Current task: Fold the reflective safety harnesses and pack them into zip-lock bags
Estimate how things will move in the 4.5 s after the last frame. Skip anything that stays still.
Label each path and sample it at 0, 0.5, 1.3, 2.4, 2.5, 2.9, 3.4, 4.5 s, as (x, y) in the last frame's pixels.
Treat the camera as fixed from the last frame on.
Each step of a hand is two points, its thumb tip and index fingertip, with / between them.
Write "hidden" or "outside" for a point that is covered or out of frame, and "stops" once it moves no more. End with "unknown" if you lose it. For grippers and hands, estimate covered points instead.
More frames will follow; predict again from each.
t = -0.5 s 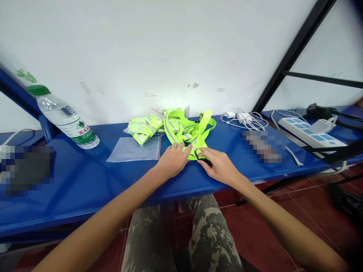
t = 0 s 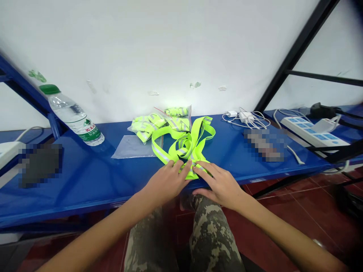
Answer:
left hand: (189, 178)/(191, 163) (191, 196)/(192, 172) (192, 156)/(185, 158) (191, 147)/(186, 154) (191, 146)/(185, 154) (192, 146)/(188, 148) (190, 146)/(190, 149) (190, 136)/(188, 136)
right hand: (194, 192)/(192, 169) (199, 187)/(193, 180) (195, 157)/(195, 156) (201, 133)/(199, 136) (201, 136)/(196, 136) (196, 146)/(197, 152) (194, 169)/(190, 153) (201, 143)/(197, 144)

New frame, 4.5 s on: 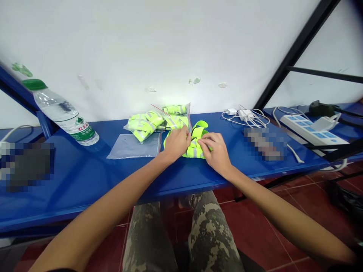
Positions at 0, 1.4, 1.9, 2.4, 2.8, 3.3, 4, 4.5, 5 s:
neon yellow reflective safety harness: (193, 144) (192, 142) (194, 140) (189, 142) (185, 141) (177, 137) (183, 132) (181, 135) (181, 136)
left hand: (189, 135)/(187, 135) (187, 124)/(187, 134) (185, 128)/(179, 129) (183, 125)/(183, 132) (181, 123)/(179, 128) (162, 118)/(166, 123) (156, 145)/(161, 137) (155, 144)/(160, 137) (159, 145)/(160, 138)
right hand: (201, 143)/(197, 144) (191, 137)/(203, 140) (190, 135)/(199, 138) (185, 149)/(193, 138) (179, 147)/(182, 138) (169, 141)/(172, 132) (182, 132)/(184, 126) (181, 134)/(182, 128) (181, 135)/(182, 128)

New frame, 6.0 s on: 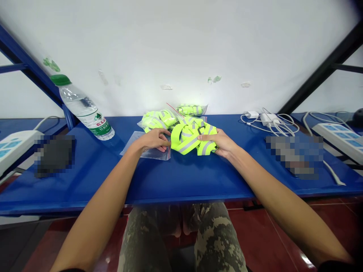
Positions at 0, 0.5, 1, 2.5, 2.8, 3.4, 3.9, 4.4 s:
neon yellow reflective safety harness: (194, 140) (197, 133) (195, 139) (196, 147) (198, 146) (199, 144) (194, 154) (196, 151)
clear zip-lock bag: (146, 147) (146, 147) (156, 148) (155, 148) (156, 148) (158, 148) (157, 149) (160, 148)
left hand: (172, 147)/(173, 137) (172, 144)/(173, 138) (179, 143)/(183, 140) (179, 136)/(176, 130) (183, 137)/(181, 133) (187, 139)/(188, 137) (183, 138)/(184, 131) (190, 142)/(191, 135)
right hand: (198, 139)/(197, 131) (200, 134)/(202, 128) (194, 139)/(190, 133) (194, 151)/(193, 143) (194, 147)/(192, 139) (193, 142)/(195, 136) (188, 155)/(181, 143) (189, 150)/(186, 141)

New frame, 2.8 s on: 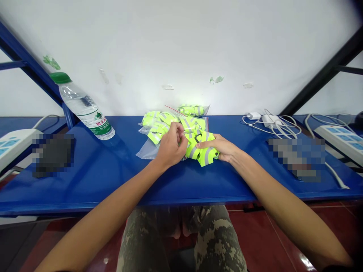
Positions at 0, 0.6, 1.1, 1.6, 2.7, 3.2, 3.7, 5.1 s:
neon yellow reflective safety harness: (200, 147) (201, 145) (195, 155) (198, 152) (210, 136) (204, 136) (205, 133) (203, 132)
clear zip-lock bag: (157, 149) (159, 148) (158, 150) (162, 149) (190, 125) (185, 124) (190, 118) (190, 117)
left hand: (184, 138)/(183, 134) (188, 140)/(190, 138) (185, 138)/(186, 132) (192, 142)/(193, 136) (206, 152)/(213, 130) (188, 144)/(198, 129) (194, 144)/(198, 125) (203, 146)/(199, 128)
right hand: (195, 148)/(193, 140) (195, 143)/(197, 137) (190, 156)/(182, 144) (191, 151)/(188, 142) (207, 128)/(209, 124) (202, 143)/(204, 126) (203, 137)/(208, 123) (199, 135)/(208, 125)

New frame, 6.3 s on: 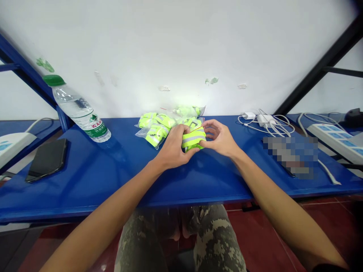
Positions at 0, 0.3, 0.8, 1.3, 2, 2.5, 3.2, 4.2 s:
neon yellow reflective safety harness: (192, 134) (190, 131) (191, 132) (187, 129) (188, 127) (191, 127) (195, 128) (194, 126)
clear zip-lock bag: (187, 123) (188, 125) (189, 125) (187, 126) (188, 127) (191, 127) (195, 129) (194, 128)
left hand: (198, 150)/(193, 136) (196, 144)/(195, 133) (191, 143)/(196, 138) (187, 138)/(184, 129) (183, 141)/(185, 142) (190, 139)/(189, 138) (187, 139)/(188, 141) (194, 127)/(194, 132)
right hand: (198, 144)/(202, 128) (195, 142)/(202, 138) (199, 136)/(200, 131) (196, 142)/(200, 139) (197, 142)/(196, 138) (200, 133)/(205, 134) (198, 143)/(199, 139) (209, 138)/(215, 141)

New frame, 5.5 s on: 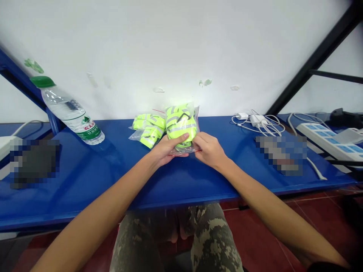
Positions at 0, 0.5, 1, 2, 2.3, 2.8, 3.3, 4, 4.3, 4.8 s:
neon yellow reflective safety harness: (181, 127) (193, 138) (192, 134) (179, 123) (181, 124) (177, 123) (178, 124) (177, 122) (176, 121) (179, 123)
clear zip-lock bag: (181, 128) (193, 141) (192, 136) (179, 125) (181, 125) (178, 125) (178, 126) (177, 123) (176, 123) (179, 125)
left hand: (190, 133)/(190, 134) (200, 150)/(195, 154) (200, 157)/(198, 150) (192, 146)/(190, 139) (193, 141)/(191, 138) (184, 134)/(185, 131) (184, 134)/(185, 131) (189, 143)/(188, 130) (188, 142)/(186, 130) (191, 148)/(190, 133)
right hand: (197, 146)/(197, 146) (196, 130)/(193, 128) (201, 124)/(194, 131) (192, 146)/(190, 142) (194, 146)/(191, 139) (192, 148)/(193, 129) (196, 138)/(193, 136) (195, 137)/(197, 134) (196, 138)/(199, 135) (197, 138)/(202, 135)

